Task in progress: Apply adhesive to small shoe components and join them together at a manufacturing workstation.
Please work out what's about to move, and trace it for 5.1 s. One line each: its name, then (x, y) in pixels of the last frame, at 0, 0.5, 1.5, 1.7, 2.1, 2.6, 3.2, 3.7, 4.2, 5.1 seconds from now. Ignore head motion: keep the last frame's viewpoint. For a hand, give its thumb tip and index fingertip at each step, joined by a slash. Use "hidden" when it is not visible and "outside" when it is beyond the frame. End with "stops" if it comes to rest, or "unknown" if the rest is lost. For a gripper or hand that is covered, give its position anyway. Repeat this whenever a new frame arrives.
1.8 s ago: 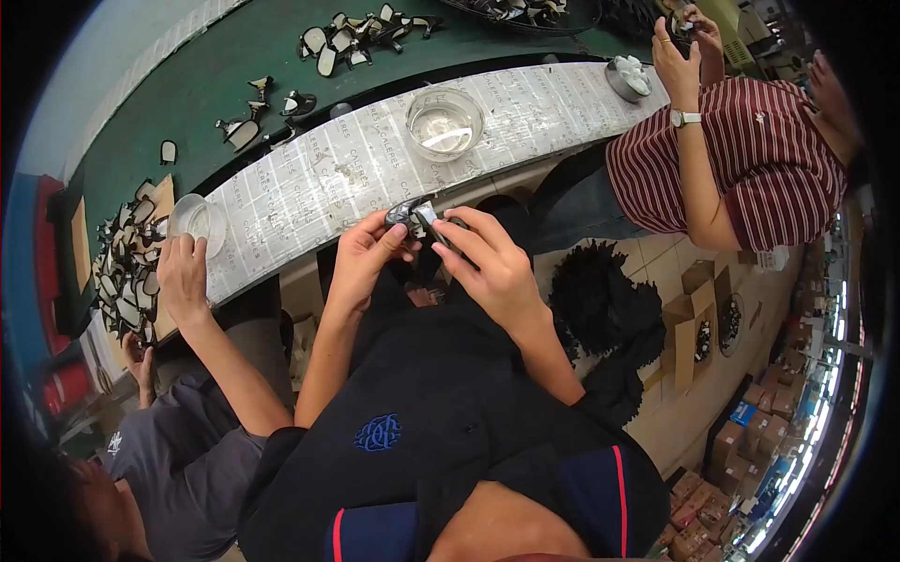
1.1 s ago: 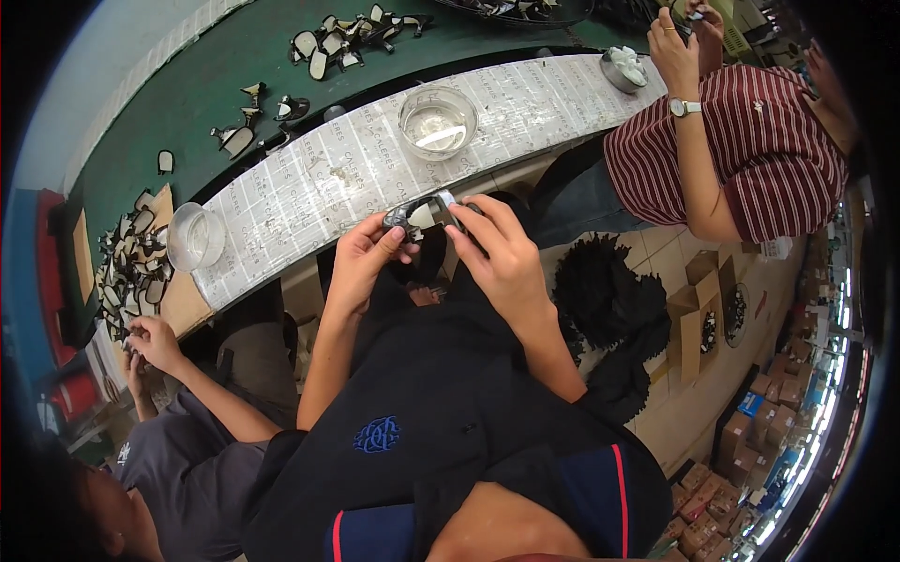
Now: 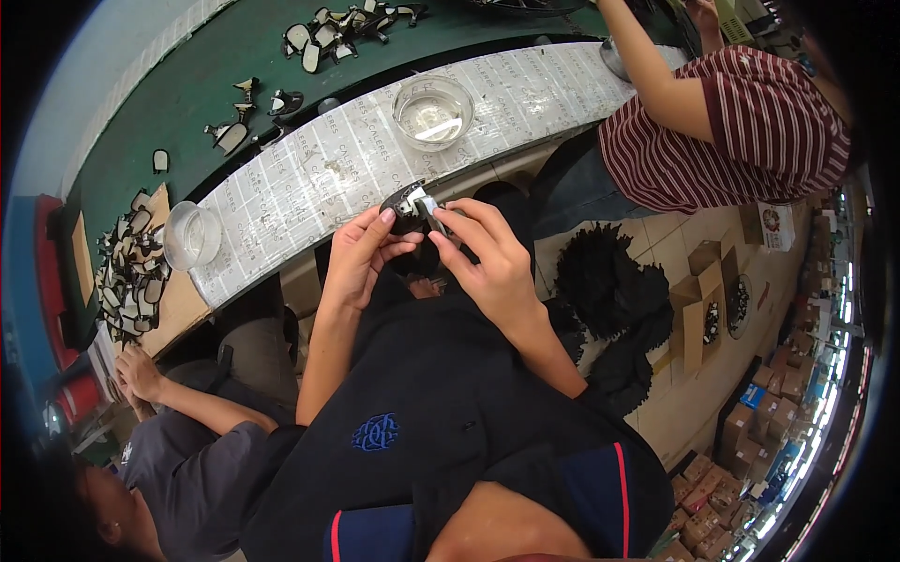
small metal tool with white pad: (432, 214) (455, 202) (496, 200) (507, 198) (514, 193) (493, 191) (474, 194) (446, 215) (443, 213) (456, 215)
black and cream shoe heel: (405, 204) (412, 206) (128, 19) hidden hidden hidden hidden hidden hidden hidden
black and cream shoe heel: (311, 56) (311, 56) (311, 56) (306, 57) (297, 59) (286, 62) (369, 194) (415, 208) (420, 209) (427, 209)
left hand: (387, 212)/(405, 208) (384, 212)/(402, 209) (133, 44)/(140, 19) unknown
right hand: (443, 237)/(443, 211) (465, 227)/(471, 203) (497, 220)/(508, 199) (507, 222)/(518, 201) (515, 211)/(524, 192) (499, 212)/(506, 192) (470, 225)/(480, 200) (453, 243)/(455, 222) (450, 244)/(451, 223) (468, 238)/(473, 215)

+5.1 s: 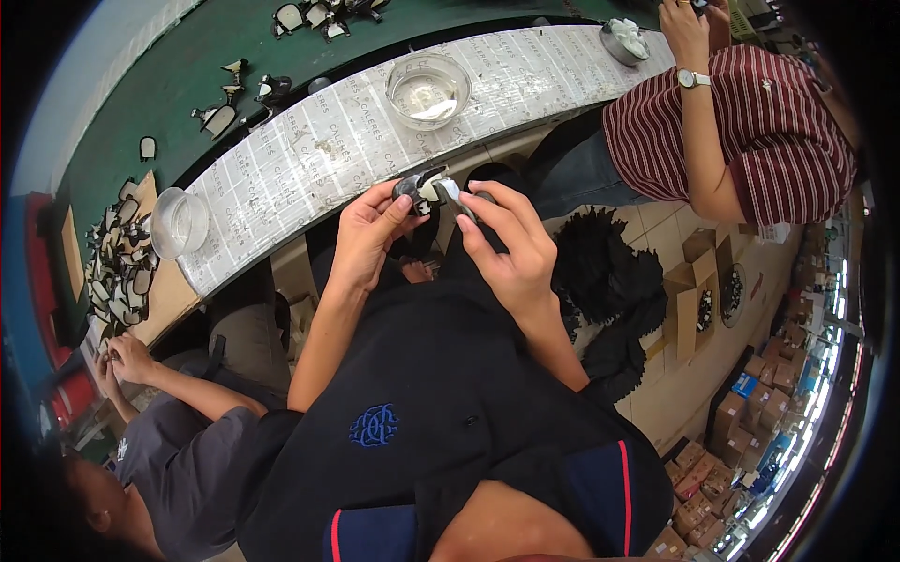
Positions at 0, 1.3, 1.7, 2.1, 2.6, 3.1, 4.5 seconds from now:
small metal tool with white pad: (453, 195) (448, 194) (446, 191) (486, 175) (483, 173) (502, 145) (516, 300)
black and cream shoe heel: (422, 190) (415, 183) (414, 183) (419, 187) (412, 192) (422, 238) (425, 345)
left hand: (406, 197)/(414, 184) (398, 193)/(412, 187) (400, 191)/(413, 186) (394, 190)/(408, 187) (396, 199)/(404, 188) (386, 237)/(403, 213) (366, 324)/(439, 308)
right hand: (465, 220)/(471, 195) (464, 215)/(468, 191) (457, 218)/(463, 193) (492, 199)/(502, 178) (498, 185)/(507, 165) (528, 126)/(501, 108) (537, 329)/(475, 359)

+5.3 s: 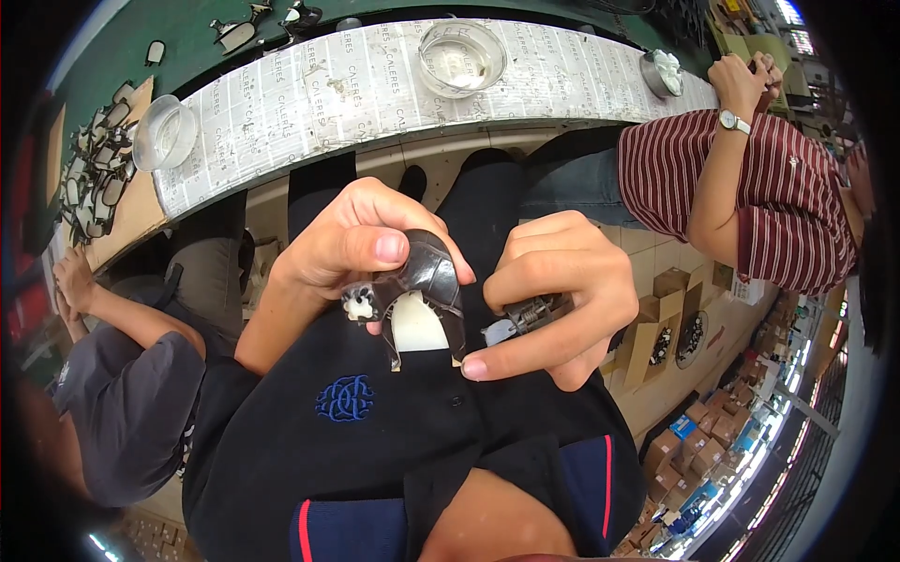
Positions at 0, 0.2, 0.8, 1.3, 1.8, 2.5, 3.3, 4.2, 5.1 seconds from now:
small metal tool with white pad: (523, 316) (521, 305) (518, 206) (522, 205) (487, 182) (479, 165) (466, 167) (436, 148) (461, 154)
black and cream shoe heel: hidden hidden hidden hidden (255, 13) (339, 75) (360, 111) (401, 141) (409, 144)
left hand: (394, 252)/(451, 268) (397, 233)/(453, 257) unknown
right hand: (538, 334)/(484, 363) (535, 328)/(484, 355) (531, 209)/(535, 181) (533, 211)/(537, 192) (502, 188)/(503, 167) (493, 174)/(495, 158) (476, 192)/(481, 170) (430, 189)/(440, 159) (474, 187)/(485, 159)

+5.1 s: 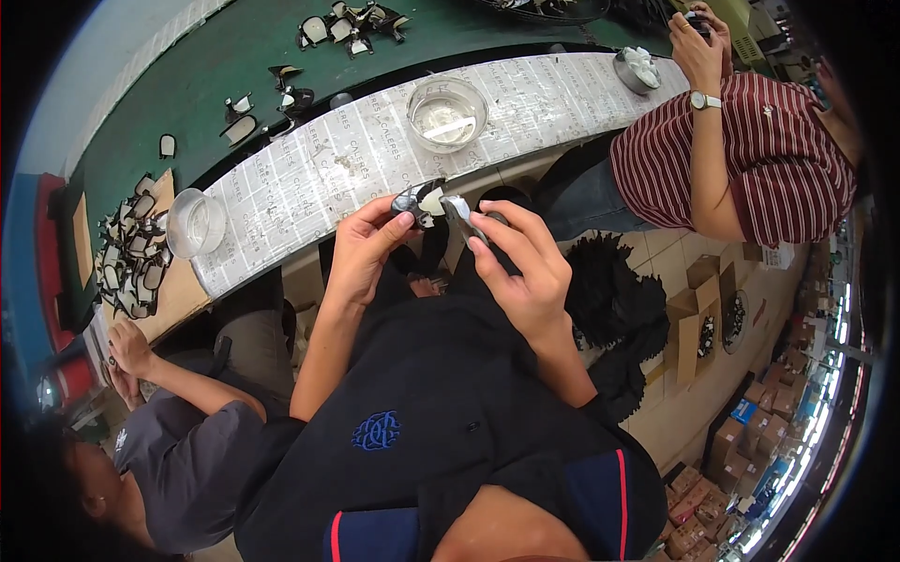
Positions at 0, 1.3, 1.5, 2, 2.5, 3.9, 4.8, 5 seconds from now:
small metal tool with white pad: (460, 215) (479, 208) (467, 211) (453, 212) (488, 199) (538, 201) (504, 202) (495, 204)
black and cream shoe heel: (291, 101) (291, 101) (291, 101) (291, 101) (291, 101) hidden (293, 132) (328, 157)
left hand: (408, 216)/(412, 200) (402, 213)/(416, 201) (402, 212)/(414, 202) (407, 210)/(415, 204) (398, 206)/(412, 198) (311, 82)/(288, 79) (292, 129)/(286, 120) (327, 161)/(318, 142)
right hand: (477, 241)/(480, 216) (493, 228)/(499, 200) (480, 234)/(486, 206) (465, 235)/(467, 211) (493, 224)/(505, 199) (549, 215)/(558, 197) (513, 215)/(520, 194) (505, 217)/(510, 197)

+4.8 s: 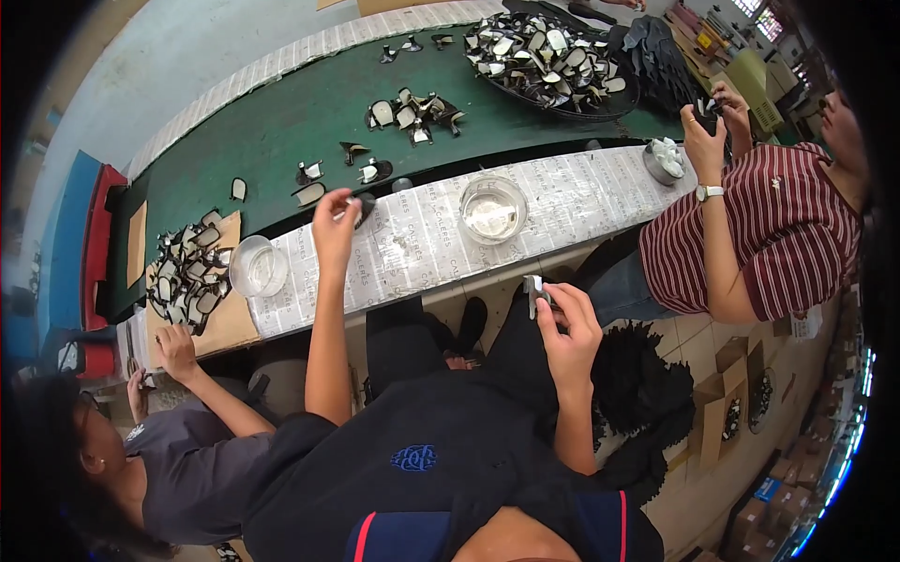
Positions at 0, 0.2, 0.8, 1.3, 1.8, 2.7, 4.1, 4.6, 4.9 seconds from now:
small metal tool with white pad: (536, 292) (528, 294) (501, 299) (470, 303) (470, 304) (477, 298) (485, 303) (517, 292) (509, 298)
black and cream shoe heel: (360, 208) (390, 236) (421, 257) (447, 290) (455, 292) (463, 296) stops
left hand: (358, 204)/(353, 194) (386, 238)/(380, 220) (417, 270)/(411, 246) (443, 304)/(442, 280) (446, 304)/(449, 284) (456, 306)/(461, 286) (448, 297)/(459, 289) stops
right hand: (543, 304)/(549, 286) (536, 305)/(541, 288) (509, 316)/(516, 298) (475, 329)/(479, 310) (474, 330)/(476, 310) (488, 320)/(490, 301) (496, 322)/(499, 303) (522, 312)/(532, 294) (517, 315)/(526, 296)

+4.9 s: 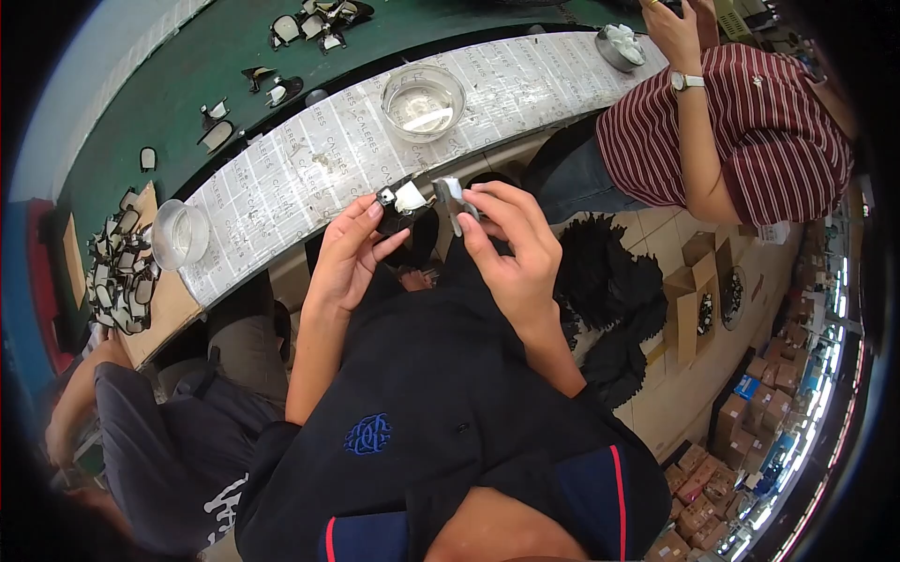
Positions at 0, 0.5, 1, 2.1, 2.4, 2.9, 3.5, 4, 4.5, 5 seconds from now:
small metal tool with white pad: (451, 200) (422, 209) (424, 208) (484, 210) (528, 199) (447, 212) (465, 227) (499, 215) (464, 237) (469, 229)
black and cream shoe heel: (402, 201) (401, 199) (403, 202) (340, 238) (409, 199) (428, 198) (420, 195) (376, 227) hidden outside
left hand: (373, 207)/(386, 194) (381, 209)/(394, 197) (385, 211)/(399, 199) (336, 228)/(364, 200) (394, 213)/(401, 172) (416, 209)/(419, 179) (404, 209)/(409, 177) (380, 242)/(394, 194) unknown
right hand: (465, 219)/(473, 194) (433, 236)/(435, 209) (437, 224)/(440, 197) (513, 209)/(504, 201) (552, 214)/(550, 196) (460, 245)/(460, 222) (500, 243)/(506, 220) (529, 208)/(518, 200) (485, 231)/(477, 227) (489, 226)/(482, 222)

